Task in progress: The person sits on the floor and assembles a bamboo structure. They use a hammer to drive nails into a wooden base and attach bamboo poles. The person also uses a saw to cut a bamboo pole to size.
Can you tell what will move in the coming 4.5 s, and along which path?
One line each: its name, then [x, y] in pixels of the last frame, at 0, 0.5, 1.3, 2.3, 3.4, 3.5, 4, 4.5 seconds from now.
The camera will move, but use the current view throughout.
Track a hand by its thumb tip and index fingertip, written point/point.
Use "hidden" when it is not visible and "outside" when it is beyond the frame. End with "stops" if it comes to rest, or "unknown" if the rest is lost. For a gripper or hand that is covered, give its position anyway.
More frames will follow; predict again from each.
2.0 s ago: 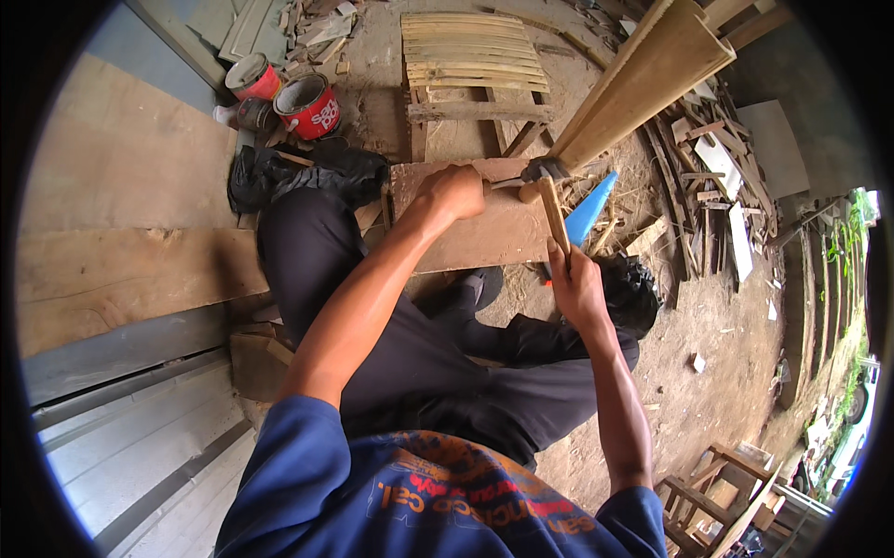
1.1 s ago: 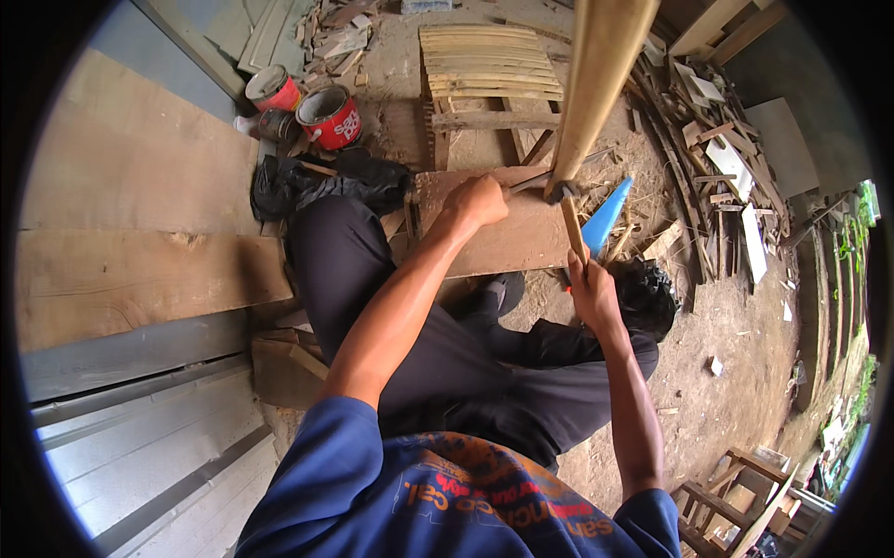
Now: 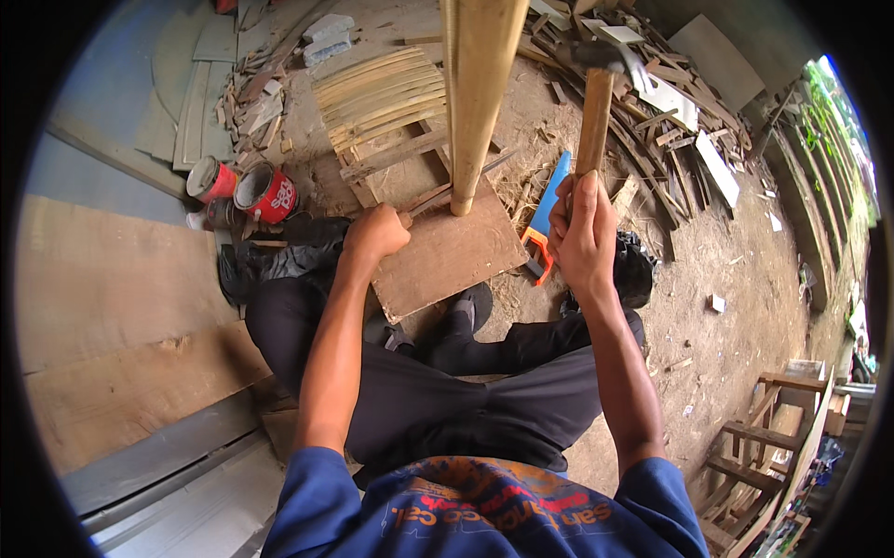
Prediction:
claw hammer with wooden handle: [595, 119] [569, 122] [541, 192] [543, 185] [578, 138] [558, 164] [530, 204] [519, 198]
left hand: [400, 228]/[392, 224] [400, 230]/[395, 222] [403, 227]/[399, 210] [405, 217]/[396, 209] [393, 224]/[384, 214] [394, 224]/[383, 216] [390, 238]/[375, 233] [394, 228]/[389, 220]
right hand: [579, 183]/[557, 206] [566, 185]/[550, 209] [540, 228]/[534, 256] [545, 216]/[541, 250] [564, 190]/[546, 223] [543, 208]/[530, 238] [521, 239]/[511, 267] [514, 228]/[507, 260]

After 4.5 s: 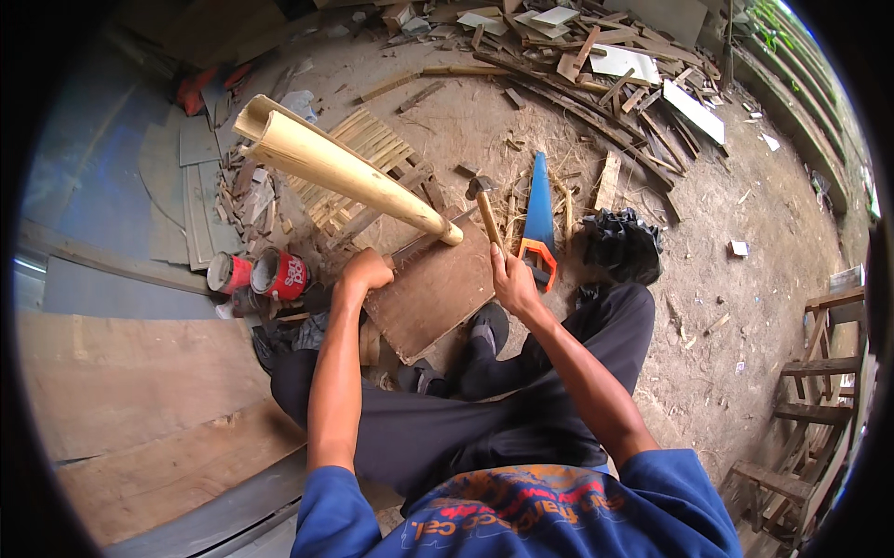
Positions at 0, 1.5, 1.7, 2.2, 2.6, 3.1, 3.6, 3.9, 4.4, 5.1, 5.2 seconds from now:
claw hammer with wooden handle: [489, 218] [473, 233] [467, 226] [483, 239] [532, 259] [540, 269] [519, 302] stops
machete with wooden handle: [413, 247] [402, 283] [399, 288] [400, 292] [397, 285] [400, 285] [417, 287] [434, 281] [432, 274] [719, 216] [727, 219]
split bamboo half: [349, 158] [349, 158] [349, 158] [349, 158] [349, 158] [349, 158] [349, 158] [349, 158] [382, 292] [372, 301] [373, 299]
split bamboo half: [352, 179] [341, 300] [343, 305] [339, 308] [345, 323] stops
left hand: [390, 279]/[385, 272] [401, 308]/[392, 314] [400, 309]/[388, 303] [408, 310]/[395, 311] [401, 295]/[394, 309] [403, 313]/[391, 307] [420, 317]/[411, 314] [435, 317]/[431, 310] [414, 291]/[381, 267] [391, 296]/[359, 280] [391, 295]/[361, 279]
right hand: [493, 248]/[500, 278] [478, 254]/[493, 276] [472, 257]/[488, 278] [490, 264]/[505, 283] [524, 285]/[527, 308] [535, 295]/[547, 303] [511, 296]/[523, 282] [452, 331]/[450, 338] [423, 323]/[444, 314] [693, 238]/[698, 259] [693, 240]/[698, 261]

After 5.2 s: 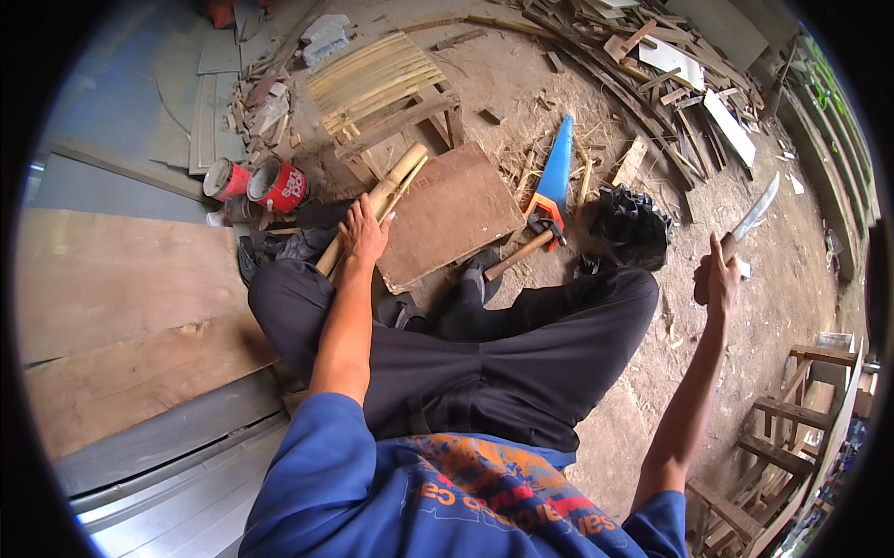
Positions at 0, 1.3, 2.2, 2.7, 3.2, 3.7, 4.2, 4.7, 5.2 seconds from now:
machete with wooden handle: [746, 223] [574, 217] [560, 227] [559, 243] [555, 236] [559, 234] [555, 238] [560, 234] [562, 234]
split bamboo half: [374, 204] [270, 252] [365, 124] [328, 117] [391, 227] [433, 219] [429, 233] [435, 138] [343, 121]
left hand: [391, 215]/[363, 194] [311, 243]/[305, 202] [394, 137]/[372, 116] [334, 76]/[322, 73] [333, 225]/[345, 224] [421, 218]/[410, 224] [473, 238]/[462, 214] [447, 156]/[429, 136] [343, 75]/[323, 73]
right hand: [709, 233]/[709, 255] [543, 225]/[542, 239] [538, 240]/[539, 253] [552, 239]/[550, 255] [551, 234]/[543, 246] [557, 231]/[547, 241] [549, 238]/[543, 243] [549, 239]/[541, 245] [547, 239]/[541, 251]

